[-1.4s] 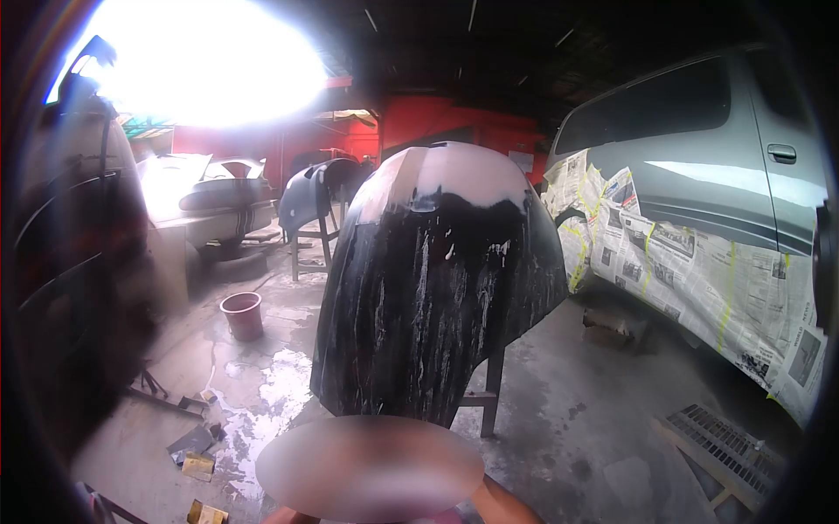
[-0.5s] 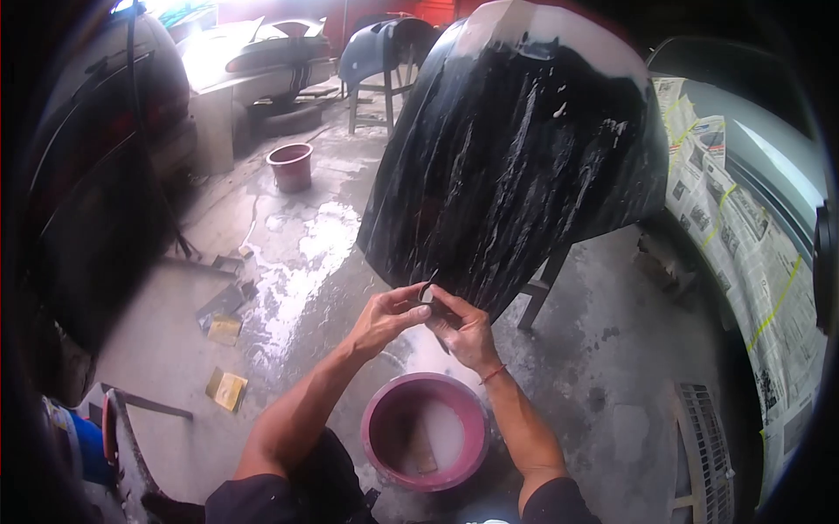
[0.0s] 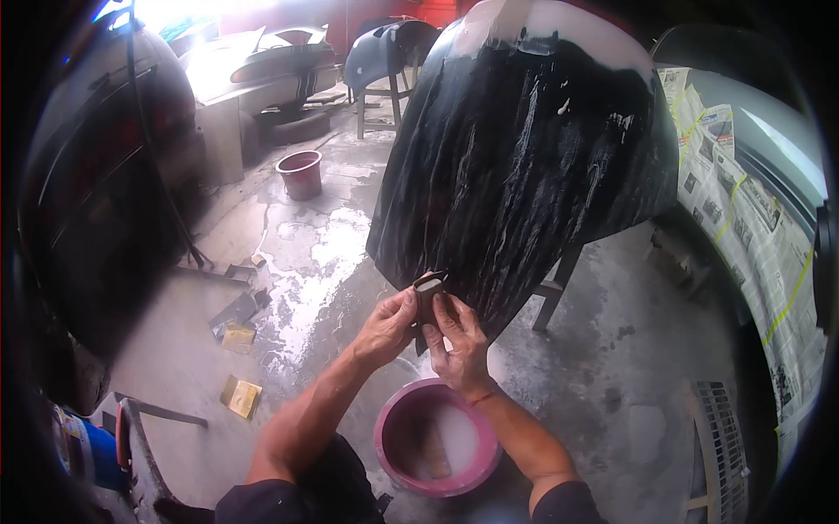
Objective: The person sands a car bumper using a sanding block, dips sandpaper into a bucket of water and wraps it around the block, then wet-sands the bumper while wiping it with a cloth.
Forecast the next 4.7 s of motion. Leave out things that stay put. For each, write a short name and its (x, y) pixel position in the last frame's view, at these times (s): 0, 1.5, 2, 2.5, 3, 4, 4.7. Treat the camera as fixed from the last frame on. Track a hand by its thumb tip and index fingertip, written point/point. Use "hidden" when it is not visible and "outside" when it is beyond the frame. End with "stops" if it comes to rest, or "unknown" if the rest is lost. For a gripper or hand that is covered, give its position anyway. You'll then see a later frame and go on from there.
sanding block wrapped in dark sandpaper: (427, 296) (427, 297) (440, 310) (480, 341) (483, 345) hidden (575, 387)
left hand: (414, 295)/(437, 280) (429, 307)/(431, 284) (445, 310)/(443, 303) (474, 331)/(453, 329) (449, 412)/(440, 404) (442, 435)/(439, 429) (463, 192)/(488, 227)
right hand: (424, 327)/(433, 294) (427, 325)/(432, 297) (437, 328)/(444, 306) (484, 329)/(473, 324) (483, 349)/(475, 332) (432, 420)/(432, 422) (580, 394)/(576, 396)

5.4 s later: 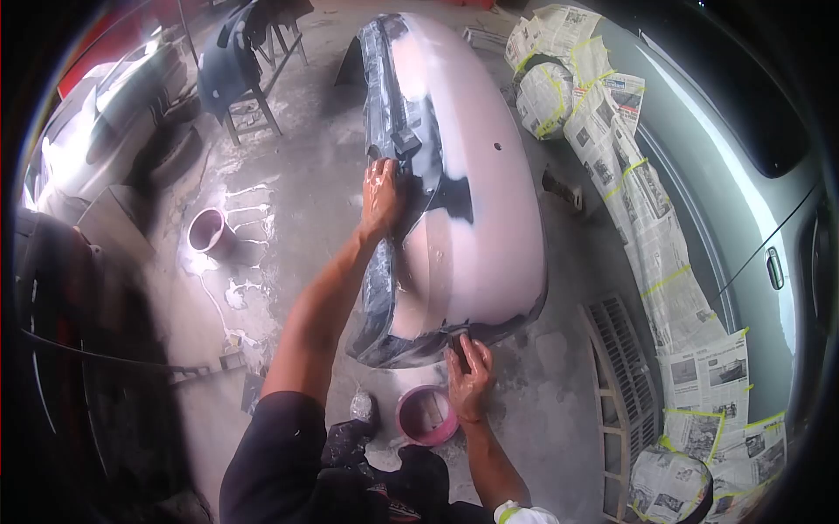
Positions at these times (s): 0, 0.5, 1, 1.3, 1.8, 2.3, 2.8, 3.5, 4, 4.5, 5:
sanding block wrapped in dark sandpaper: (460, 346) (439, 290) (434, 210) (440, 258) (433, 203) (442, 279) (435, 215) (438, 259) (436, 223) (442, 248) (436, 203)
right hand: (449, 352)/(463, 336) (428, 307)/(437, 288) (426, 232)/(436, 213) (428, 274)/(441, 255) (424, 222)/(435, 201) (435, 285)/(443, 265) (429, 239)/(441, 218) (433, 278)/(439, 256) (431, 241)/(440, 220) (437, 265)/(448, 243) (432, 233)/(441, 211)

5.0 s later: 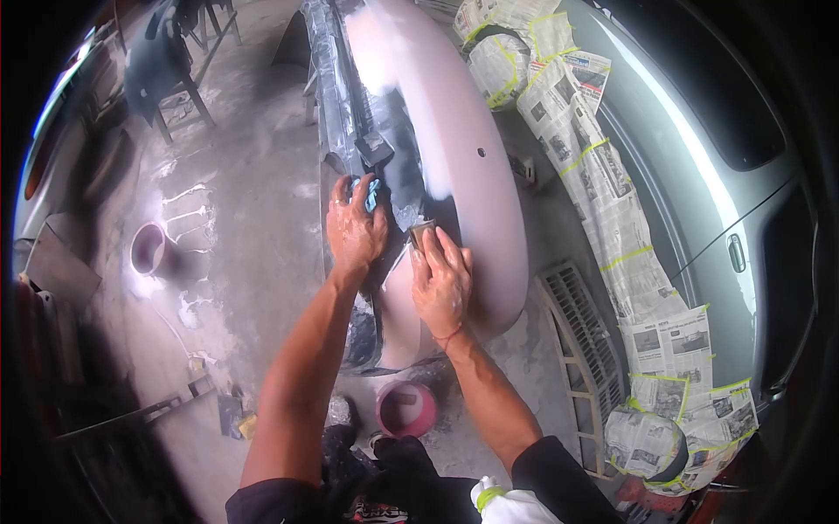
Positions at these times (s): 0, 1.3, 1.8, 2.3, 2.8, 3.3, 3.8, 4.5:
sanding block wrapped in dark sandpaper: (423, 236) (425, 250) (436, 296) (412, 227) (421, 293) (426, 300) (416, 234) (428, 325)
right hand: (422, 272)/(431, 245) (422, 271)/(431, 246) (431, 309)/(438, 285) (404, 244)/(412, 223) (417, 314)/(423, 293) (418, 318)/(427, 299) (415, 265)/(422, 239) (421, 343)/(431, 327)

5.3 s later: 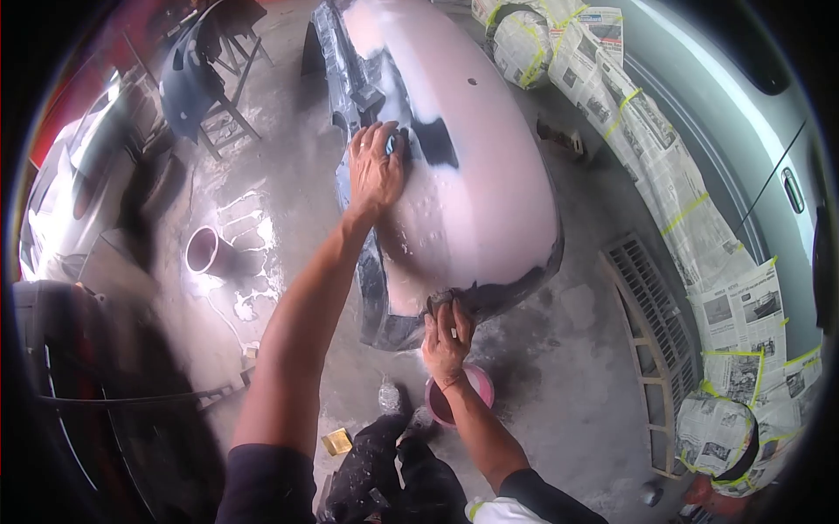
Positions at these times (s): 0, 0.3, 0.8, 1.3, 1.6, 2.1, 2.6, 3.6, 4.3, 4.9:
sanding block wrapped in dark sandpaper: (442, 304) (413, 163) (439, 305) (433, 311) (431, 314) (432, 263) (429, 303) (438, 281) (433, 267) (433, 265)
left hand: (402, 142)/(394, 128) (397, 142)/(392, 124) (386, 140)/(383, 123) stops
right hand: (428, 317)/(440, 304) (414, 178)/(413, 160) (424, 314)/(434, 304) (419, 322)/(427, 311) (418, 323)/(424, 312) (422, 286)/(427, 267) (417, 315)/(425, 304) (431, 299)/(436, 283) (430, 291)/(434, 272) (429, 289)/(435, 271)

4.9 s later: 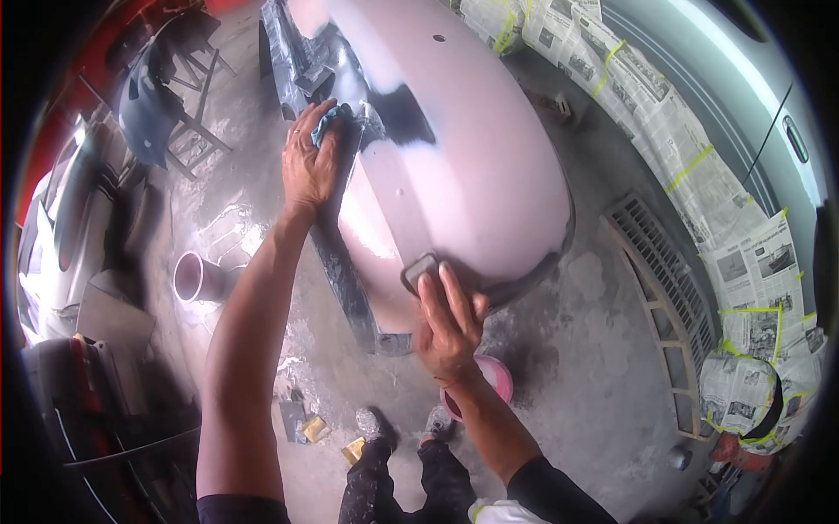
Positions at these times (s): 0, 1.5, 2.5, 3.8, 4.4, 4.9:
sanding block wrapped in dark sandpaper: (422, 274) (415, 237) (431, 313) (433, 296) (420, 258) (411, 277)
right hand: (422, 303)/(425, 282) (410, 266)/(411, 237) (420, 329)/(425, 319) (431, 323)/(433, 309) (421, 292)/(424, 266) (405, 301)/(406, 277)

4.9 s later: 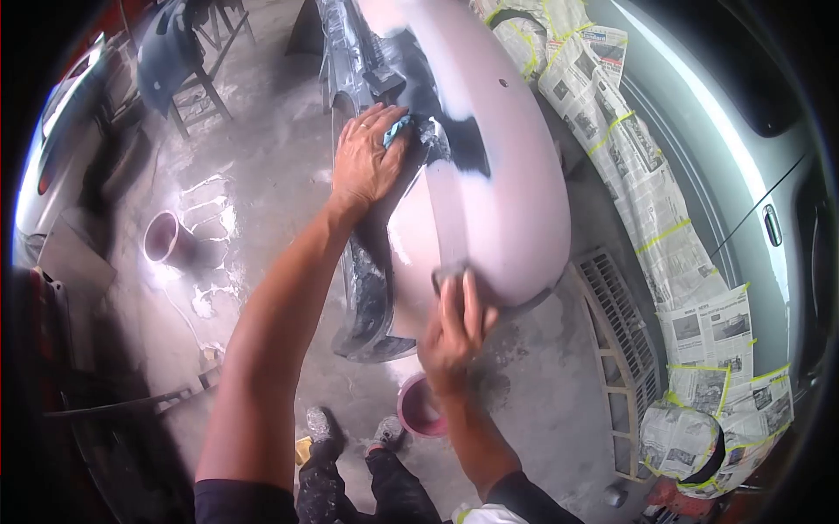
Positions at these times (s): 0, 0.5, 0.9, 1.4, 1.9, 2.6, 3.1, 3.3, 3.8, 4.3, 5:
sanding block wrapped in dark sandpaper: (451, 279) (455, 295) (454, 315) (453, 237) (463, 267) (459, 212) (450, 233) (439, 205) (445, 216) (454, 278) (451, 266)
right hand: (439, 300)/(448, 279) (440, 309)/(449, 289) (444, 320)/(456, 301) (448, 268)/(457, 245) (454, 284)/(464, 262) (451, 232)/(461, 207) (440, 264)/(448, 241) (433, 226)/(438, 202) (436, 246)/(443, 221) (442, 286)/(448, 263) (437, 268)/(450, 240)

